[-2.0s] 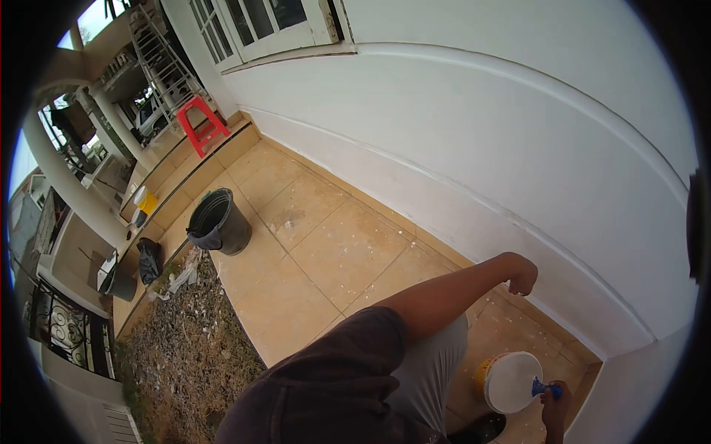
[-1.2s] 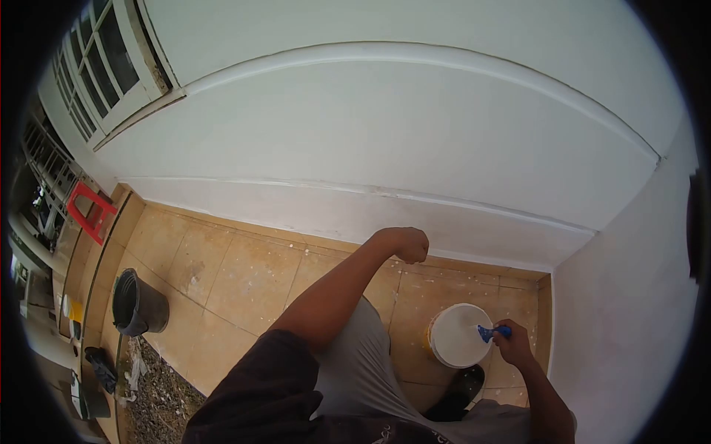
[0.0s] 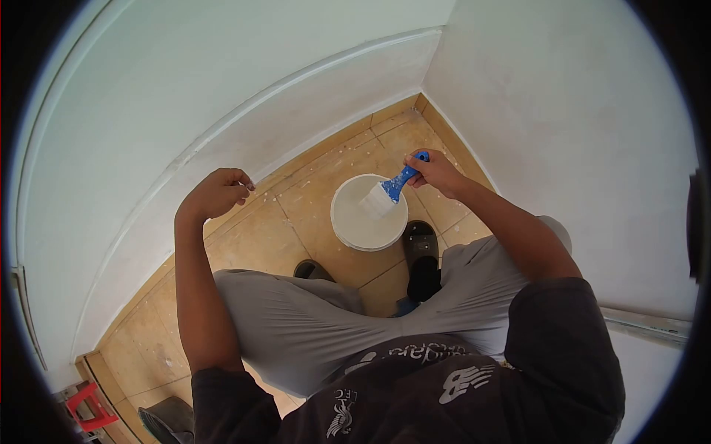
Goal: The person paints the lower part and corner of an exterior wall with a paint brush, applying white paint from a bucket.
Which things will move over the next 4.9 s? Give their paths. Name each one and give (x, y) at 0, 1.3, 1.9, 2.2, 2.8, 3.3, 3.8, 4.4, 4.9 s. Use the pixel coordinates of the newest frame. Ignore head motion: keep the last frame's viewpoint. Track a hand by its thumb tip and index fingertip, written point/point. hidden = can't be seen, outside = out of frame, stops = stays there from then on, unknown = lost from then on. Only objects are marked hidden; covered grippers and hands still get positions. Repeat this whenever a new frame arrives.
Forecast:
blue-handled paint brush: (393, 186) (405, 193) (412, 197) (412, 199) (411, 200) (410, 201) (339, 122) (385, 96) (424, 96)
right hand: (406, 158)/(406, 167) (422, 158)/(424, 169) (431, 165)/(431, 175) (434, 174)/(431, 180) (422, 186)/(431, 190) (426, 197)/(425, 197) (361, 136)/(360, 128) (394, 115)/(396, 110) (427, 114)/(429, 107)

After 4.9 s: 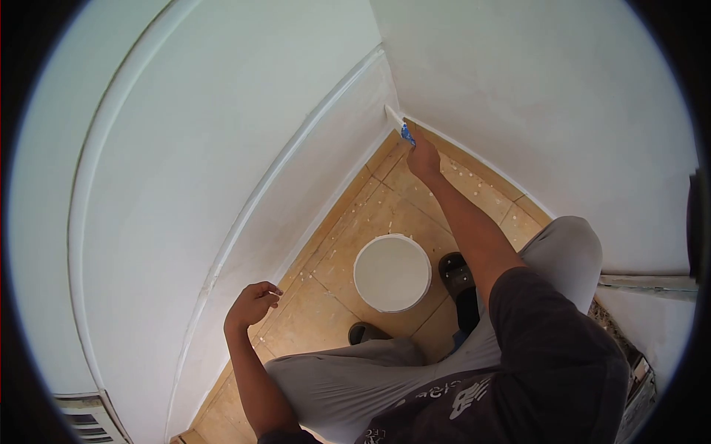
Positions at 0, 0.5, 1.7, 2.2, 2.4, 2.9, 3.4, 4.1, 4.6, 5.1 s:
blue-handled paint brush: (402, 128) (323, 214) (326, 214) (399, 132) (376, 147) (289, 257) (315, 197) (276, 230) (276, 224) (396, 90)
left hand: (276, 298)/(278, 295) (284, 293)/(287, 290) (292, 289)/(295, 284) (291, 301)/(296, 296) (354, 328)/(359, 317) (388, 378)/(391, 374) (371, 362)/(373, 359) (376, 353)/(374, 348) stops
right hand: (414, 146)/(412, 136) (350, 216)/(342, 214) (354, 218)/(343, 213) (411, 148)/(410, 142) (391, 164)/(389, 158) (310, 265)/(306, 260) (337, 206)/(334, 202) (298, 245)/(297, 242) (300, 230)/(298, 224) (413, 106)/(414, 101)

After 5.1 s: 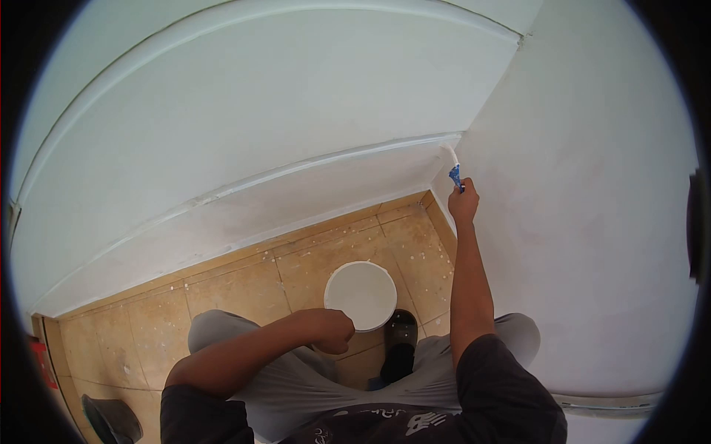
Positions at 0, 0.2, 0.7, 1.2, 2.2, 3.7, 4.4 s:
blue-handled paint brush: (454, 169) (457, 169) (285, 238) (437, 181) (326, 221) (271, 239) (402, 270)
left hand: (339, 346)/(337, 344) (342, 344)/(338, 343) (352, 347)/(348, 344) (347, 342)/(344, 339) (352, 339)/(348, 336) (326, 349)/(324, 348) (307, 314)/(306, 314)
right hand: (457, 187)/(460, 184) (455, 189)/(459, 186) (310, 255)/(307, 247) (442, 197)/(443, 195) (349, 235)/(344, 230) (289, 253)/(289, 248) (426, 273)/(426, 271)

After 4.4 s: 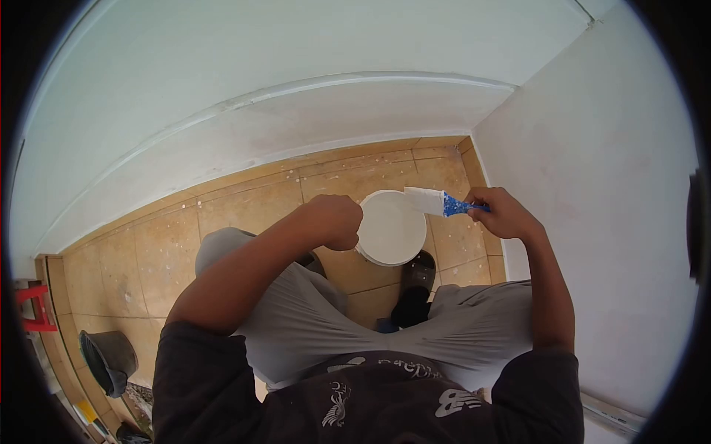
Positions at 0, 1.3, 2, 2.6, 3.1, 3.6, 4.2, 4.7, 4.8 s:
blue-handled paint brush: (447, 204) (474, 217) (490, 222) (495, 221) (514, 213) (515, 210) (515, 207) (495, 196) (491, 188)
white and yellow paint bucket: (390, 228) (389, 227) (389, 227) (413, 219) (444, 209) (453, 203) stops
left hand: (342, 234)/(339, 235) (347, 195)/(358, 212) (362, 204)/(361, 213) (383, 195)/(378, 209) (420, 187)/(417, 204) (422, 178)/(399, 191) (287, 262)/(290, 273) (375, 231)/(371, 242) (374, 230)/(370, 241)
right hand: (471, 212)/(471, 210) (495, 226)/(495, 219) (507, 240)/(502, 232) (510, 237)/(506, 232) (524, 231)/(520, 225) (509, 217)/(503, 210) (526, 224)/(522, 216) (510, 208)/(508, 207) (507, 199)/(505, 199)

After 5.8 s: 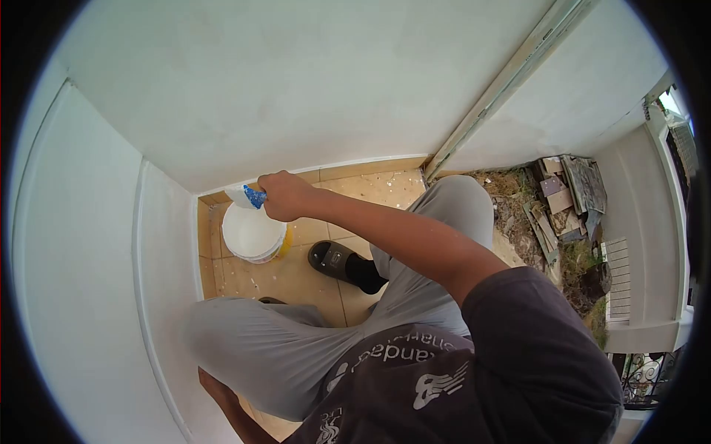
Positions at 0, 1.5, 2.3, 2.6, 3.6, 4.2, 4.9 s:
blue-handled paint brush: (249, 196) (259, 194) (250, 227) (251, 223) (280, 224) (280, 221) (293, 222)
left hand: (198, 358)/(209, 354) (305, 301)/(292, 299) (279, 332)/(276, 324) (261, 322)/(257, 313) (273, 328)/(268, 322) stops
right hand: (271, 200)/(269, 195) (279, 194)/(275, 191) (252, 224)/(255, 217) (258, 218)/(260, 216) (301, 222)/(300, 226) (301, 217)/(299, 223) (310, 220)/(314, 220)

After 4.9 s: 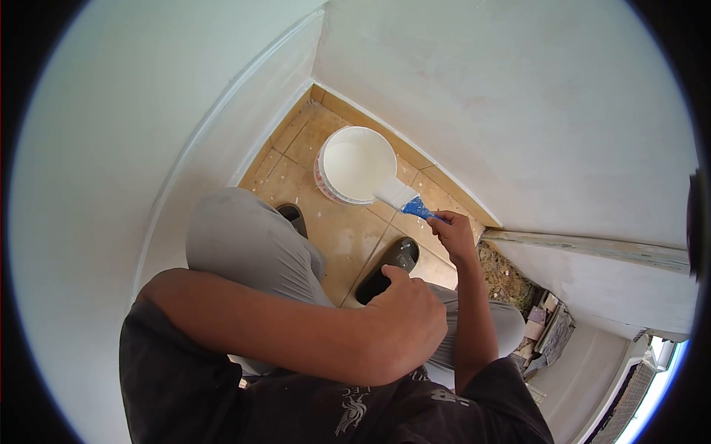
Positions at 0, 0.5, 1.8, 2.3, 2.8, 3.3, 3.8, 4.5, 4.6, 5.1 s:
blue-handled paint brush: (411, 204) (409, 191) (391, 191) (384, 189) (404, 134) (504, 150) (531, 186) (344, 31) (392, 53) (533, 195)
left hand: (405, 334)/(400, 323) (407, 334)/(399, 326) (407, 338)/(403, 327) (409, 333)/(406, 322) (416, 340)/(407, 324) (418, 347)/(403, 329) (422, 382)/(414, 361) (416, 345)/(407, 324) (413, 346)/(407, 326) (426, 366)/(412, 346)
right hand: (430, 220)/(428, 219) (432, 208)/(421, 209) (404, 217)/(404, 213) (398, 219)/(399, 209) (400, 170)/(407, 162) (490, 176)/(495, 173) (510, 200)/(515, 200) (338, 76)/(347, 65) (376, 90)/(387, 82) (515, 211)/(520, 211)

